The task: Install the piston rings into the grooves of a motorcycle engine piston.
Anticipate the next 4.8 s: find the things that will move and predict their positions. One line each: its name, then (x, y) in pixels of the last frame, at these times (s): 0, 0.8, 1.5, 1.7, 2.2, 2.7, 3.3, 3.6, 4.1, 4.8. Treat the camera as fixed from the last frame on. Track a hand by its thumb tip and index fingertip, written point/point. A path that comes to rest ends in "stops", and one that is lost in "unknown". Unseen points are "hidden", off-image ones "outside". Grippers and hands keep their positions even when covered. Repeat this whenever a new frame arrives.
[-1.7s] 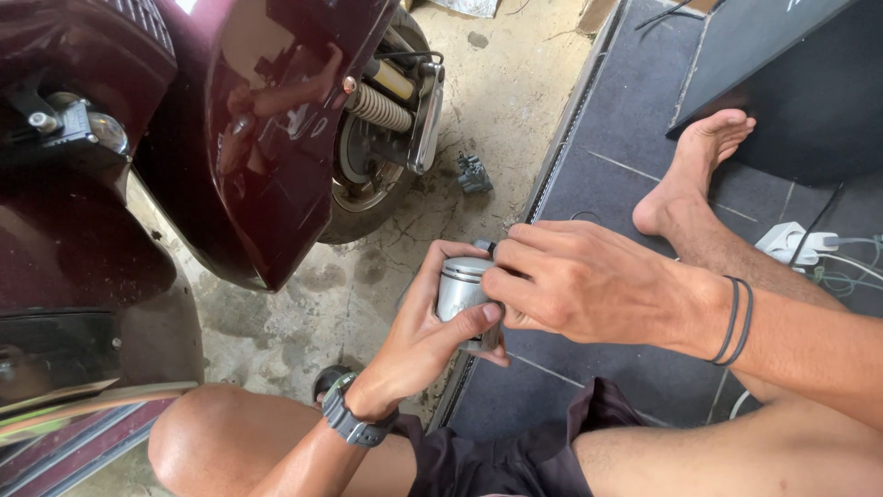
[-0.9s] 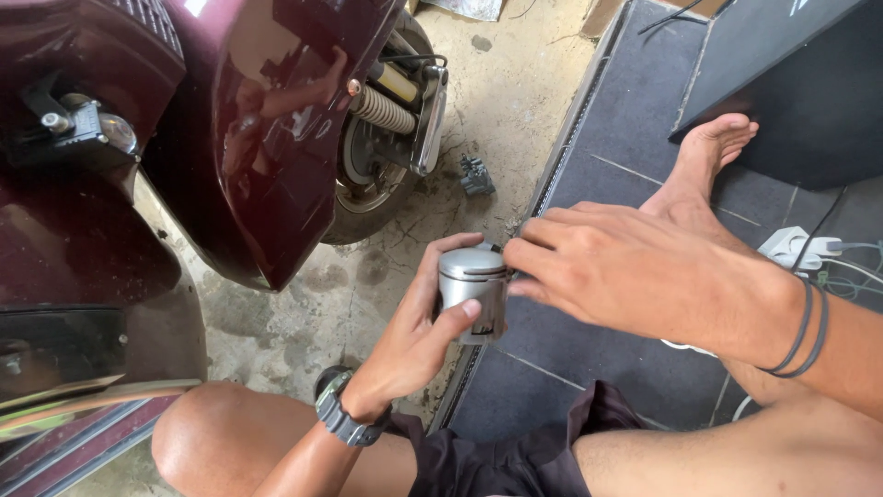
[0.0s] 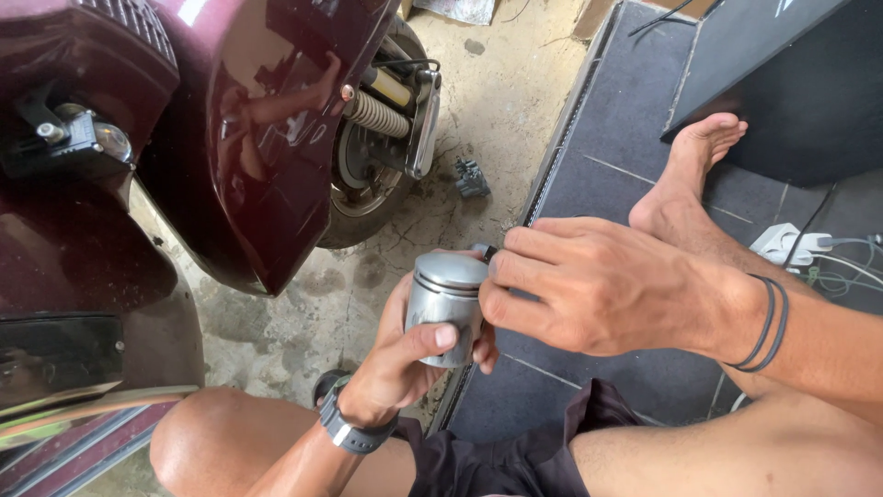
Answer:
silver piston with ring: (446, 308) (447, 323) (449, 277) (434, 269) (457, 255) (460, 261) (464, 298) (457, 305) (445, 324) (428, 314)
left hand: (455, 333)/(484, 257) (475, 363)/(460, 283) (459, 286)/(433, 234) (436, 276)/(423, 218) (449, 293)/(430, 209) (496, 312)/(440, 231) (495, 333)/(485, 284) (489, 368)/(492, 297) (477, 397)/(481, 398) (425, 368)/(477, 354)
right hand: (494, 291)/(506, 294) (499, 326)/(521, 323) (478, 313)/(467, 243) (449, 324)/(429, 257) (444, 294)/(443, 216) (435, 316)/(450, 218) (421, 347)/(421, 277) (416, 368)/(407, 294) (406, 399)/(389, 321) (436, 330)/(397, 289)

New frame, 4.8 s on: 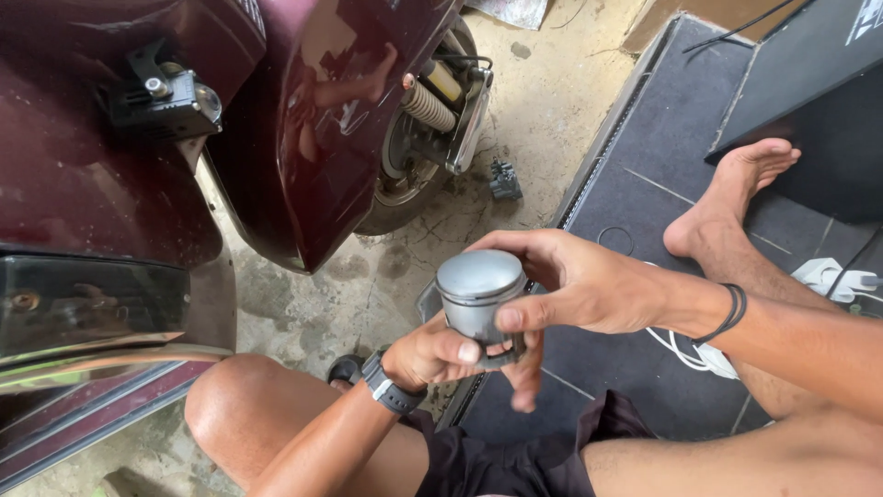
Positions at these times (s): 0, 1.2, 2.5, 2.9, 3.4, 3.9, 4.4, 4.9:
silver piston with ring: (483, 305) (480, 327) (484, 271) (475, 260) (480, 264) (478, 302) (475, 326) (460, 274)
left hand: (477, 357)/(524, 351) (486, 394)/(506, 370) (527, 306)/(516, 290) (514, 278)/(485, 249) (511, 293)/(488, 236) (508, 354)/(508, 301) (493, 380)/(484, 342) (496, 304)/(467, 252)
right hand: (499, 320)/(452, 277) (486, 352)/(433, 296) (518, 274)/(488, 227) (499, 265)/(476, 207) (505, 284)/(464, 194) (505, 345)/(465, 252) (499, 370)/(469, 287) (507, 296)/(470, 240)

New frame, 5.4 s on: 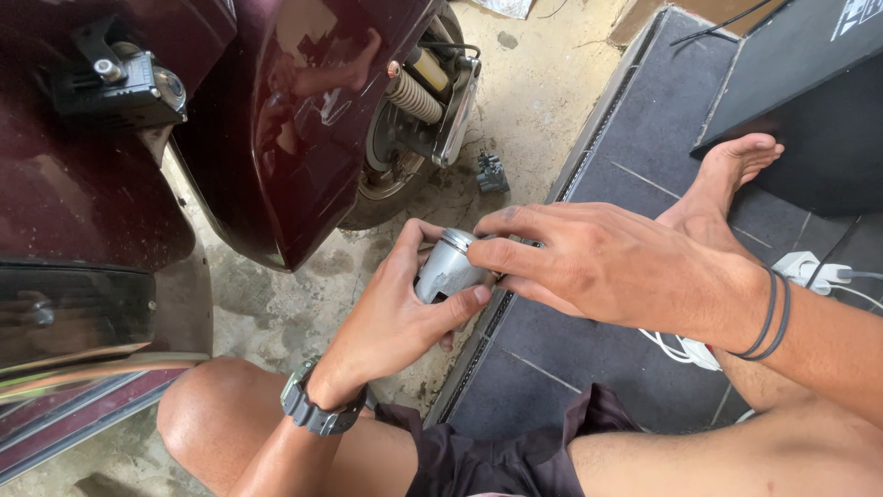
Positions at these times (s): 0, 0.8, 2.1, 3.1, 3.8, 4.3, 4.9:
silver piston with ring: (451, 269) (455, 265) (447, 281) (456, 255) (431, 255) (445, 262) (454, 253)
left hand: (491, 288)/(453, 258) (473, 290)/(467, 226) (450, 291)/(471, 232) (483, 283)/(470, 214) (472, 277)/(437, 198) (470, 298)/(421, 218) (462, 285)/(447, 226)
right hand: (508, 287)/(477, 252) (488, 314)/(465, 210) (500, 324)/(471, 225) (494, 295)/(469, 203) (475, 281)/(442, 210) (485, 278)/(448, 210) (485, 218)/(455, 253)

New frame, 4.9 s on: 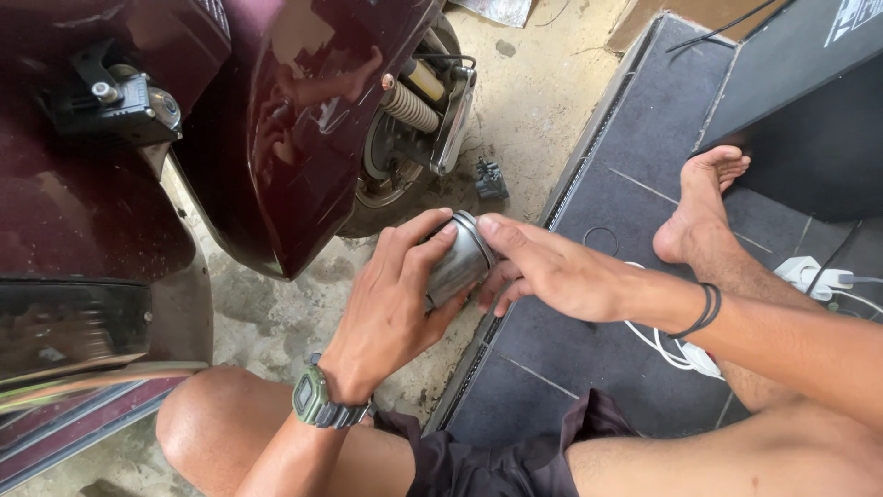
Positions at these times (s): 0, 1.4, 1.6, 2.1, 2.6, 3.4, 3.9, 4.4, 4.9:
silver piston with ring: (455, 258) (452, 280) (453, 275) (451, 273) (471, 284) (443, 269) (455, 268) (453, 280) (463, 301)
left hand: (464, 290)/(448, 231) (487, 299)/(435, 260) (485, 301)/(438, 235) (483, 295)/(434, 232) (499, 309)/(457, 248) (470, 286)/(435, 227) (442, 257)/(460, 230) (422, 252)/(465, 226) (430, 252)/(507, 271)
right hand: (486, 223)/(457, 257) (486, 283)/(441, 212) (500, 280)/(448, 201) (494, 287)/(453, 204) (501, 277)/(469, 225) (503, 263)/(456, 207) (495, 278)/(461, 228) (486, 259)/(447, 230) (480, 302)/(436, 245)

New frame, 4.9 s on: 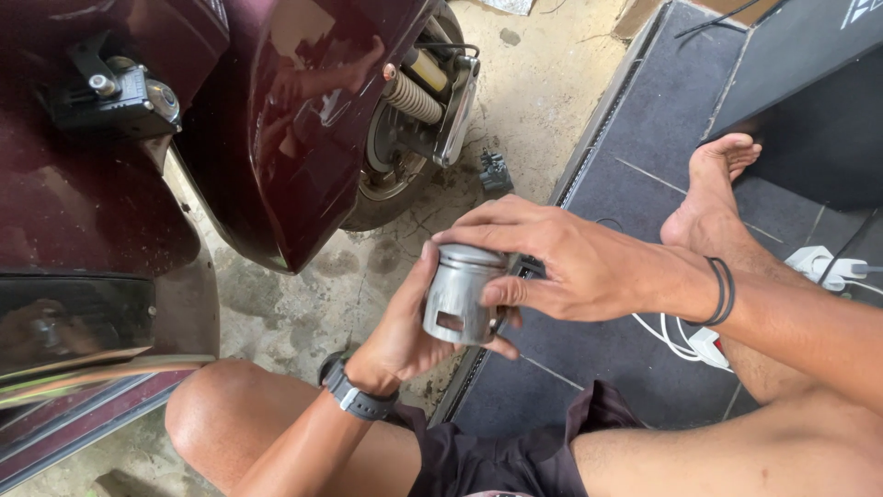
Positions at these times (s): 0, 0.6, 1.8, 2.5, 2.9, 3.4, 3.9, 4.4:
silver piston with ring: (466, 294) (472, 292) (479, 299) (462, 259) (455, 269) (453, 252) (461, 256) (474, 250)
left hand: (432, 245)/(511, 264) (440, 236)/(518, 274) (469, 272)/(489, 232) (459, 256)/(461, 208) (476, 280)/(449, 231) (455, 263)/(432, 194) (444, 259)/(455, 203) (440, 256)/(446, 220)
right hand: (483, 295)/(439, 238) (494, 306)/(440, 216) (503, 290)/(452, 240) (477, 254)/(481, 239) (474, 258)/(489, 238) (491, 249)/(473, 190) (477, 263)/(450, 207) (454, 299)/(457, 193)

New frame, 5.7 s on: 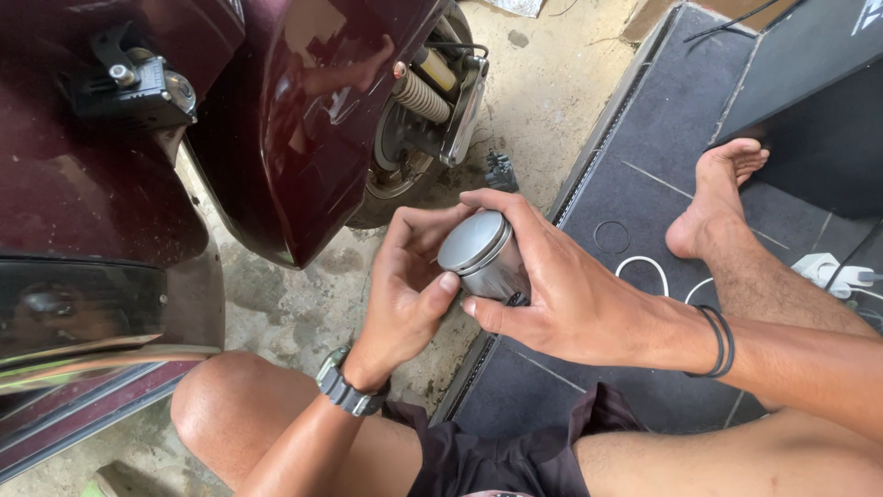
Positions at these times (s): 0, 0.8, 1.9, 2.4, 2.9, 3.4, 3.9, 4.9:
silver piston with ring: (486, 257) (467, 247) (470, 245) (472, 243) (489, 235) (488, 255) (487, 267) (436, 327)
left hand: (455, 277)/(456, 222) (453, 282)/(456, 203) (448, 285)/(457, 209) (453, 264)/(448, 196) (454, 264)/(468, 204) (444, 283)/(466, 221) (449, 298)/(479, 212) (445, 271)/(466, 238)
right hand: (466, 305)/(461, 202) (466, 290)/(457, 193) (462, 295)/(474, 221) (476, 268)/(464, 204) (470, 275)/(485, 198) (473, 299)/(463, 198) (475, 309)/(464, 221) (430, 377)/(398, 275)

